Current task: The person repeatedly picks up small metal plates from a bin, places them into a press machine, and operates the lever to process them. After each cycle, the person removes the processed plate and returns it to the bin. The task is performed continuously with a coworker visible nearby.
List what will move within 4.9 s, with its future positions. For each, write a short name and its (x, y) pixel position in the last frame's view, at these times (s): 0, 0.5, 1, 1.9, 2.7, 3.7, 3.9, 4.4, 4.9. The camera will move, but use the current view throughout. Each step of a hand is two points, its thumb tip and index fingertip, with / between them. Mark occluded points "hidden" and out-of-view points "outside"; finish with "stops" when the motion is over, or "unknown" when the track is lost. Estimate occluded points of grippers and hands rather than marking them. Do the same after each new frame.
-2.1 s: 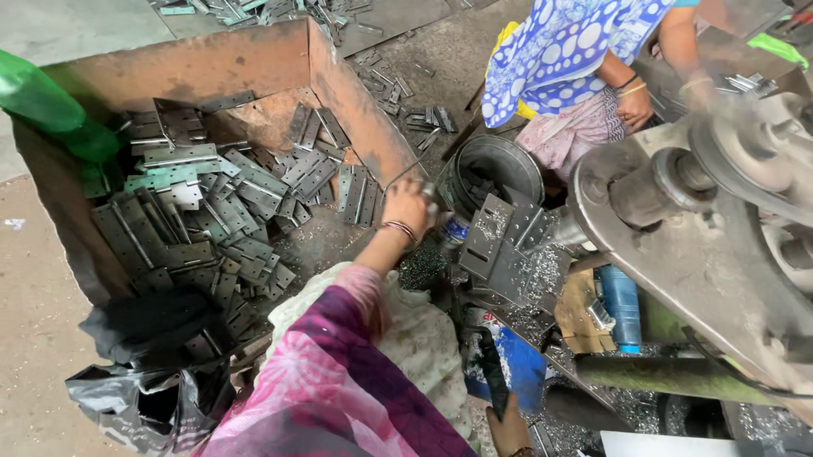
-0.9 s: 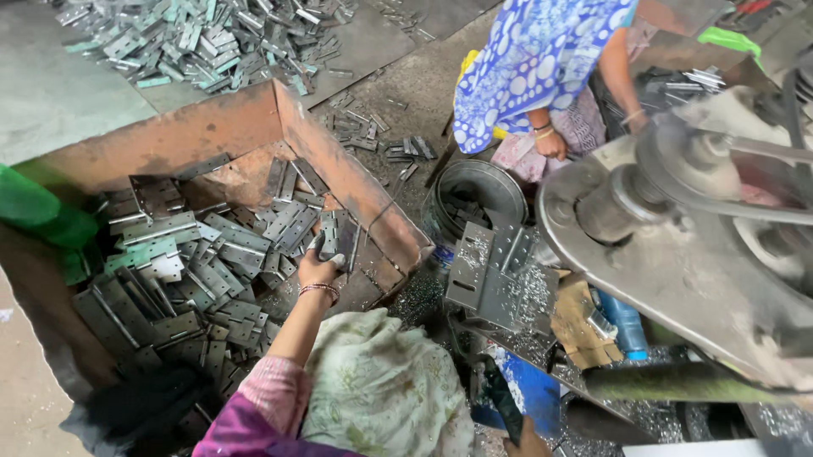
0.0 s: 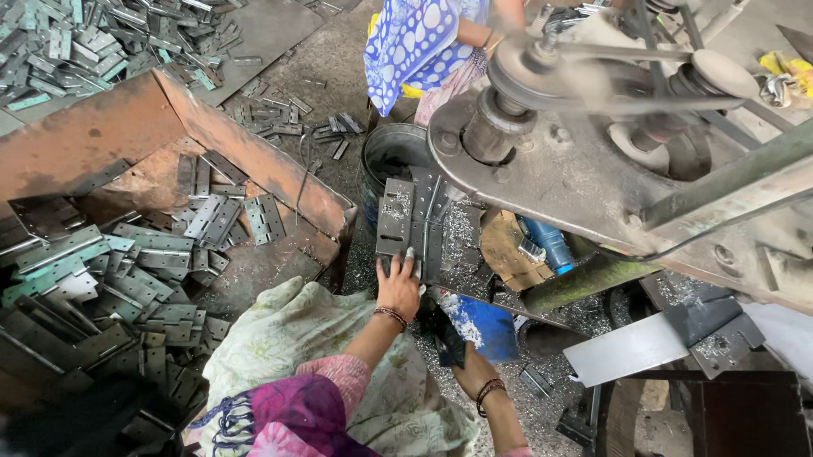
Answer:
steel hinge plate: (424, 249) (425, 236) (425, 239) (426, 223) (425, 222) (432, 208) (433, 202) (428, 205) (429, 250)
black machine lever handle: (445, 334) (442, 341) (445, 336) (437, 351) (436, 343) (449, 338) (440, 348) (447, 339) (446, 339)
left hand: (416, 288)/(413, 278) (418, 272)/(414, 265) (418, 276)/(414, 263) (424, 257)/(419, 248) (418, 264)/(415, 248) (422, 246)/(421, 232) (422, 238)/(423, 222) (421, 246)/(419, 235) (413, 289)/(415, 274)
right hand: (454, 366)/(467, 350) (451, 376)/(466, 356) (455, 372)/(470, 353) (444, 379)/(459, 362) (440, 374)/(457, 348) (458, 375)/(473, 358) (445, 373)/(463, 352) (454, 374)/(469, 357) (453, 370)/(467, 353)

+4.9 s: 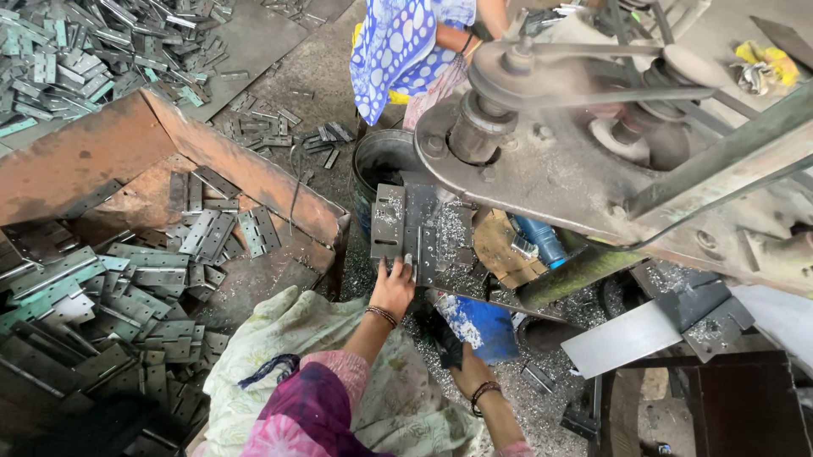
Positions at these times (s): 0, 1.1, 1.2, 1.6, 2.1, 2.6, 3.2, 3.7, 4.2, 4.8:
steel hinge plate: (420, 250) (425, 256) (425, 244) (421, 239) (423, 236) (417, 224) (417, 223) (419, 215) (417, 217) (424, 216)
left hand: (408, 290)/(409, 276) (413, 277)/(412, 257) (417, 286)/(415, 267) (417, 269)/(413, 258) (417, 264)/(412, 253) (417, 262)/(411, 253) (416, 263)/(409, 253) (413, 257)/(408, 247) (414, 263)/(409, 252) (411, 256)/(410, 238)
right hand: (452, 368)/(465, 350) (437, 289)/(440, 269) (435, 293)/(437, 271) (455, 374)/(470, 352) (451, 375)/(467, 357) (450, 377)/(463, 359) (440, 376)/(454, 353) (448, 376)/(460, 356) (457, 371)/(469, 354) (452, 379)/(464, 359)

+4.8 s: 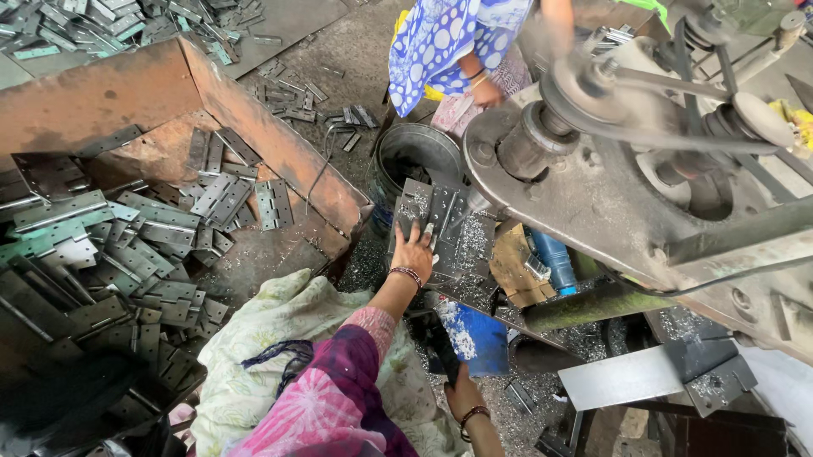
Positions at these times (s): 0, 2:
left hand: (428, 254)/(428, 236) (258, 209)/(237, 198)

